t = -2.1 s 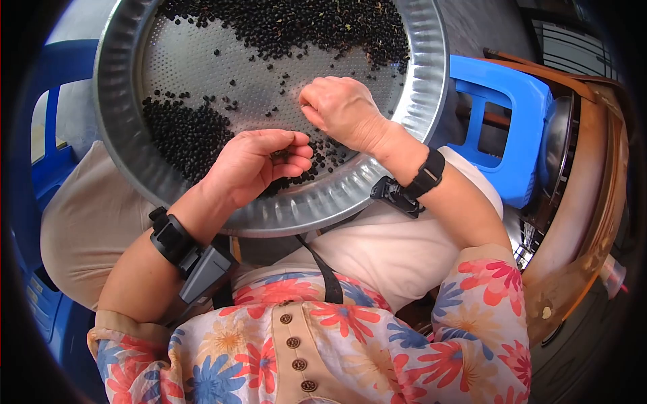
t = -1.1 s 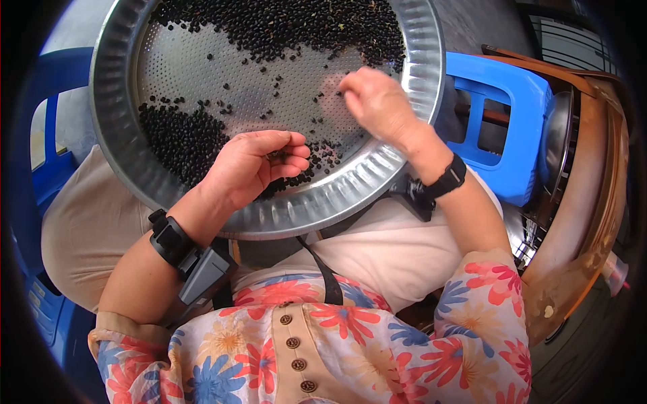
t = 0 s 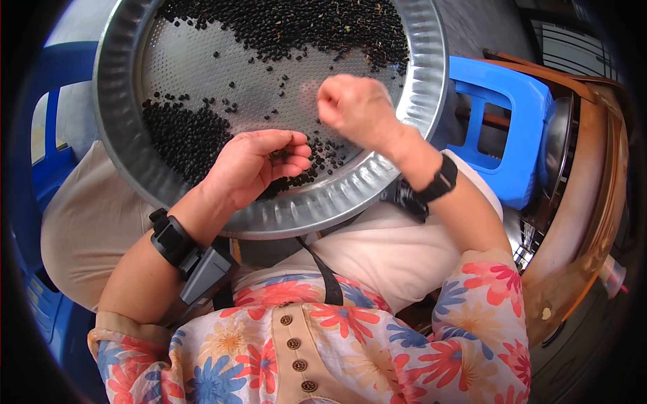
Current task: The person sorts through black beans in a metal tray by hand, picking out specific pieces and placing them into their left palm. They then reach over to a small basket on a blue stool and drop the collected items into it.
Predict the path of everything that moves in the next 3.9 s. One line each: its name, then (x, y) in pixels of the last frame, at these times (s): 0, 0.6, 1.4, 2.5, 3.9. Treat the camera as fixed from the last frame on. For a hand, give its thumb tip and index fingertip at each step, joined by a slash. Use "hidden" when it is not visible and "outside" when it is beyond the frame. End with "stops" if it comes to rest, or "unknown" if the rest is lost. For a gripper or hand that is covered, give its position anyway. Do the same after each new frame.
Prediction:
right hand: (321, 105)/(327, 103) (336, 95)/(341, 93) (330, 115)/(326, 111) (340, 86)/(341, 83) (344, 86)/(348, 88)

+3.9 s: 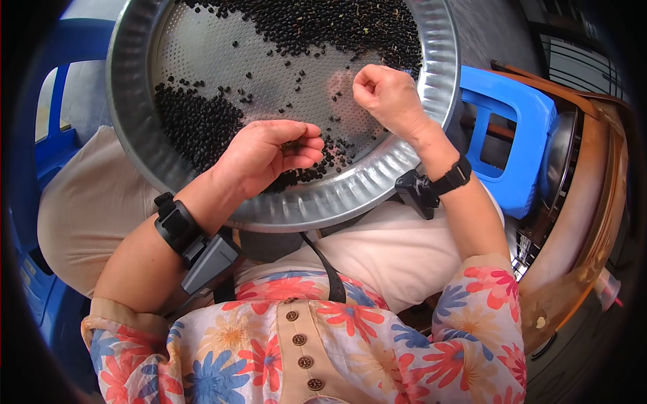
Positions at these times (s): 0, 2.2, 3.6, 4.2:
handful of bean husks and rejects: (290, 147) hidden (121, 66) hidden
right hand: (359, 85)/(363, 88) (354, 92)/(358, 92) (345, 92)/(352, 95) (369, 105)/(377, 113)

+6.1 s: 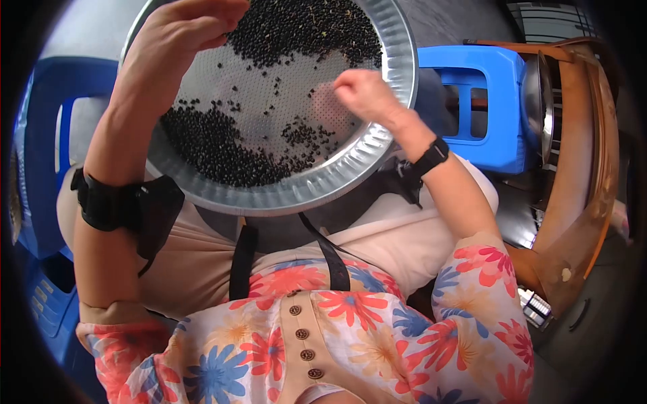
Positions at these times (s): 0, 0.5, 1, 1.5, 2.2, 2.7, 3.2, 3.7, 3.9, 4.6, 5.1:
left hand: (215, 16)/(238, 3) (220, 30)/(240, 15) (216, 31)/(235, 15) (209, 30)/(228, 13) (207, 24)/(227, 9) (211, 20)/(232, 7) (233, 27)/(252, 19) (251, 33)/(264, 30) (253, 37)/(266, 33) (254, 40)/(269, 34) (251, 46)/(267, 39)
right hand: (342, 88)/(336, 88) (339, 101)/(335, 98) (325, 115)/(322, 113) (297, 105)/(297, 102) (267, 98)/(266, 97) (277, 104)/(274, 100) (366, 29)/(361, 19) (355, 61)/(345, 57) (328, 85)/(320, 83) (295, 127)/(289, 121) (305, 104)/(308, 103)

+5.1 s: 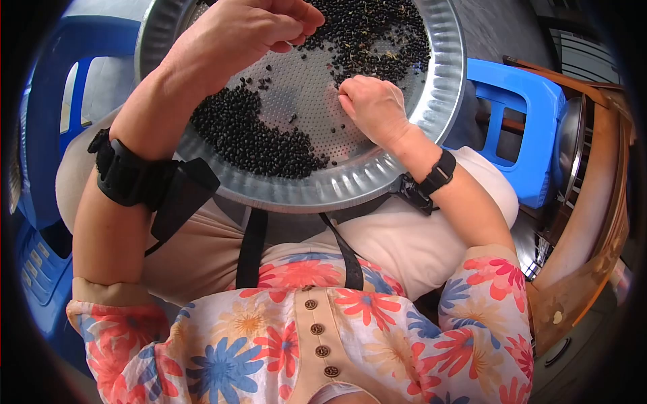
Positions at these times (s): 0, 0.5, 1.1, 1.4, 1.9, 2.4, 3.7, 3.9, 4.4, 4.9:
left hand: (301, 27)/(319, 22) (308, 98)/(329, 102) (331, 131)/(344, 140) (333, 131)/(345, 140) (332, 131)/(344, 139) (326, 121)/(342, 130) (329, 128)/(343, 137) (323, 120)/(340, 128) (327, 122)/(343, 132) (328, 123)/(344, 133)
right hand: (345, 97)/(348, 97) (352, 103)/(355, 107) (366, 101)/(364, 99) (358, 106)/(355, 99) (354, 106)/(356, 102) (338, 138)/(346, 140) (348, 100)/(352, 98) (334, 133)/(339, 132) (357, 94)/(358, 91) (355, 88)/(357, 85)

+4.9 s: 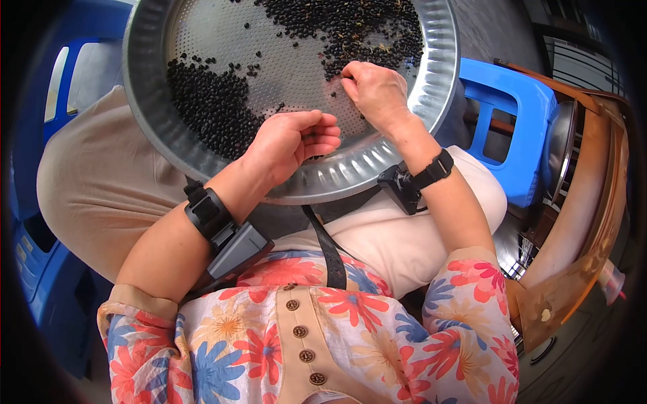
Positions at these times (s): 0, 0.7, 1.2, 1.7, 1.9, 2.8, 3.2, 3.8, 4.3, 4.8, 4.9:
handful of bean husks and rejects: (304, 137) (308, 132) (308, 132) (309, 134) (309, 134) (330, 139) (309, 142) (306, 122) (304, 129) stops
left hand: (316, 112)/(332, 123) (318, 109)/(334, 120) (318, 108)/(335, 119) (318, 110)/(335, 122) (319, 111)/(334, 121) (337, 109)/(356, 121) (316, 115)/(334, 125) (311, 96)/(330, 105) (309, 101)/(326, 112) stops
right hand: (346, 79)/(348, 75) (361, 88)/(362, 88) (358, 86)/(359, 85) (362, 88)/(362, 84) (359, 88)/(361, 87) (350, 136)/(349, 129) (388, 101)/(385, 95) (353, 89)/(356, 91) (361, 96)/(358, 93) (367, 96)/(369, 94) (368, 93)/(370, 91)

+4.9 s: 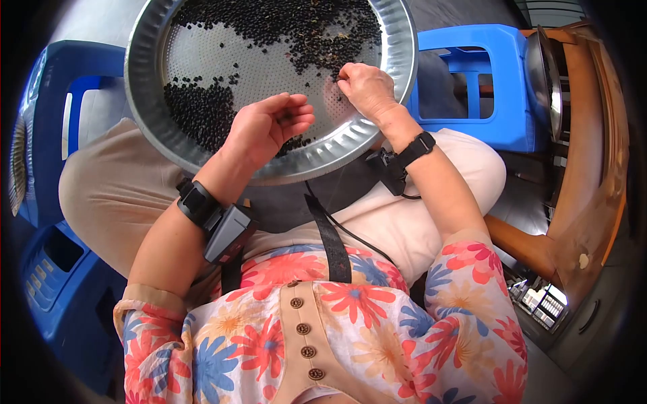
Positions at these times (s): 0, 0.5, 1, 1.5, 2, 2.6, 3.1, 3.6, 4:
right hand: (342, 79)/(344, 78) (317, 96)/(318, 96) (339, 79)/(340, 78) (311, 108)/(313, 108) (346, 79)/(341, 77) (334, 97)/(339, 97) (328, 96)/(331, 95) (305, 114)/(314, 114) (340, 72)/(341, 75)

